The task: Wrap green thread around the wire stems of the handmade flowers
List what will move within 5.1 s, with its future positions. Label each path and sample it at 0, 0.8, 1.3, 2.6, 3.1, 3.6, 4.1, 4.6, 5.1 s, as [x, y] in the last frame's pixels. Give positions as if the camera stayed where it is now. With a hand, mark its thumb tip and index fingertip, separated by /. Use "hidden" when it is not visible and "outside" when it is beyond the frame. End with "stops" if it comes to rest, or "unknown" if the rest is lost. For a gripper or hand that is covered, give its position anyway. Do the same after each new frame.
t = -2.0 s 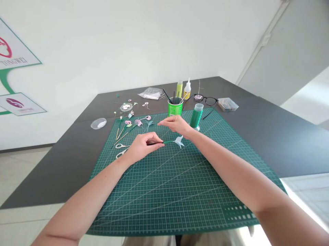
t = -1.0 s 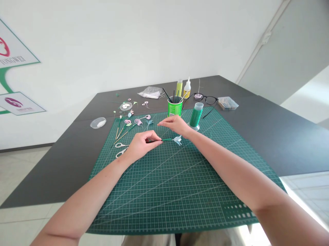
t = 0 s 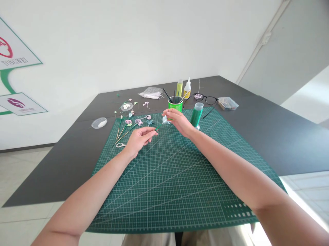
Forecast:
pale blue handmade flower with green stem: [161, 124] [153, 120] [163, 131] [171, 141] [172, 141] [164, 127] [157, 120] [155, 120] [157, 124]
left hand: [157, 131]/[157, 131] [152, 128]/[151, 128] [157, 137]/[157, 136] [163, 145]/[162, 146] [162, 144]/[162, 143] [157, 133]/[155, 133] [151, 128]/[151, 126] [150, 128]/[150, 126] [152, 131]/[151, 129]
right hand: [166, 114]/[164, 114] [155, 127]/[153, 130] [155, 121]/[154, 126] [158, 119]/[158, 122] [160, 123]/[159, 125] [159, 129]/[160, 131] [158, 136]/[157, 138] [160, 139]/[160, 142] [160, 140]/[158, 142]

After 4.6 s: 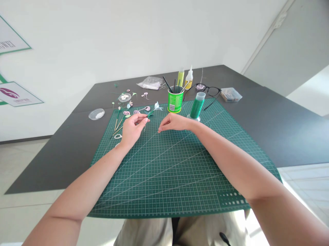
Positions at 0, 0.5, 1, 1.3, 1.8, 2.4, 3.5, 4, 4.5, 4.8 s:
pale blue handmade flower with green stem: [154, 111] [156, 115] [165, 129] [168, 133] [168, 131] [168, 128] [155, 110] stops
left hand: [148, 118]/[148, 117] [150, 122]/[149, 121] [158, 133]/[158, 132] [160, 137]/[160, 135] [160, 135]/[158, 135] [160, 132]/[158, 131] [150, 119]/[150, 117] stops
right hand: [159, 131]/[158, 133] [158, 131]/[156, 133] [156, 117]/[155, 120] [159, 117]/[156, 119] [158, 118]/[157, 120] [161, 123]/[160, 125] [166, 116]/[170, 122] [172, 110]/[165, 109] [158, 122]/[150, 115] [151, 125]/[148, 120]

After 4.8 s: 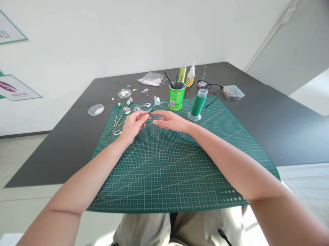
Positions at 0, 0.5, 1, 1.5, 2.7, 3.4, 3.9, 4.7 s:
pale blue handmade flower with green stem: [155, 105] [153, 107] [165, 124] [168, 127] [170, 129] stops
left hand: [150, 115]/[151, 114] [149, 116]/[148, 114] [157, 127]/[156, 127] [159, 130]/[158, 129] [161, 132]/[161, 134] [161, 133]/[160, 132] [161, 133]/[158, 132] [159, 131]/[157, 130]
right hand: [152, 122]/[148, 116] [154, 122]/[153, 124] [154, 111]/[154, 115] [158, 106]/[158, 110] [157, 108]/[158, 112] [158, 110]/[159, 114] stops

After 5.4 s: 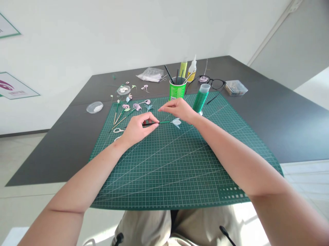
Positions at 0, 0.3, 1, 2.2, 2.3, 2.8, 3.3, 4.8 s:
pale blue handmade flower with green stem: [170, 122] [170, 122] [171, 125] [157, 104] [157, 104] [153, 103] [156, 103] [156, 103]
left hand: [158, 125]/[157, 125] [159, 127]/[157, 122] [162, 132]/[159, 131] [152, 114]/[151, 114] [151, 114]/[150, 114] [151, 114]/[148, 114] [155, 116]/[151, 116] [154, 112]/[155, 120]
right hand: [159, 108]/[159, 112] [160, 106]/[158, 109] [160, 106]/[158, 109] [160, 116]/[160, 120] [162, 112]/[163, 117] [158, 107]/[158, 107] [150, 108]/[156, 120] [150, 110]/[154, 116]

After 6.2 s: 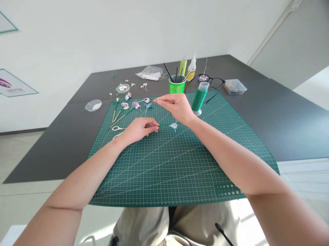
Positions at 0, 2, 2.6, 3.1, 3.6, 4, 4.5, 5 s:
pale blue handmade flower with green stem: [169, 126] [163, 111] [154, 101] [154, 105] [158, 110] [165, 121] [168, 124] [169, 124]
left hand: [159, 127]/[159, 130] [156, 120]/[151, 120] [148, 110]/[149, 110] [147, 113]/[148, 114] [151, 117]/[152, 119] [157, 124]/[158, 126] [159, 128]/[160, 128] [160, 128]/[156, 127]
right hand: [157, 101]/[154, 104] [161, 112]/[161, 114] [160, 117]/[158, 118] [158, 130]/[154, 131] unknown

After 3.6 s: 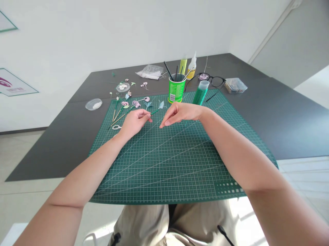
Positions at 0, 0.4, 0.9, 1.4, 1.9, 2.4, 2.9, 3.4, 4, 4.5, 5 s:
pale blue handmade flower with green stem: [158, 109] [165, 119] [168, 123] [168, 122] [168, 119] [159, 106] [157, 103] [153, 100] [161, 112] [168, 122] [170, 124]
left hand: [151, 115]/[151, 118] [157, 123]/[157, 125] [158, 126]/[159, 126] [160, 126]/[156, 125] [159, 123]/[157, 121] [154, 115]/[154, 113] [153, 113]/[152, 111] [150, 111]/[150, 110] [152, 116]/[153, 115] [159, 126]/[162, 126] [160, 128]/[159, 128]

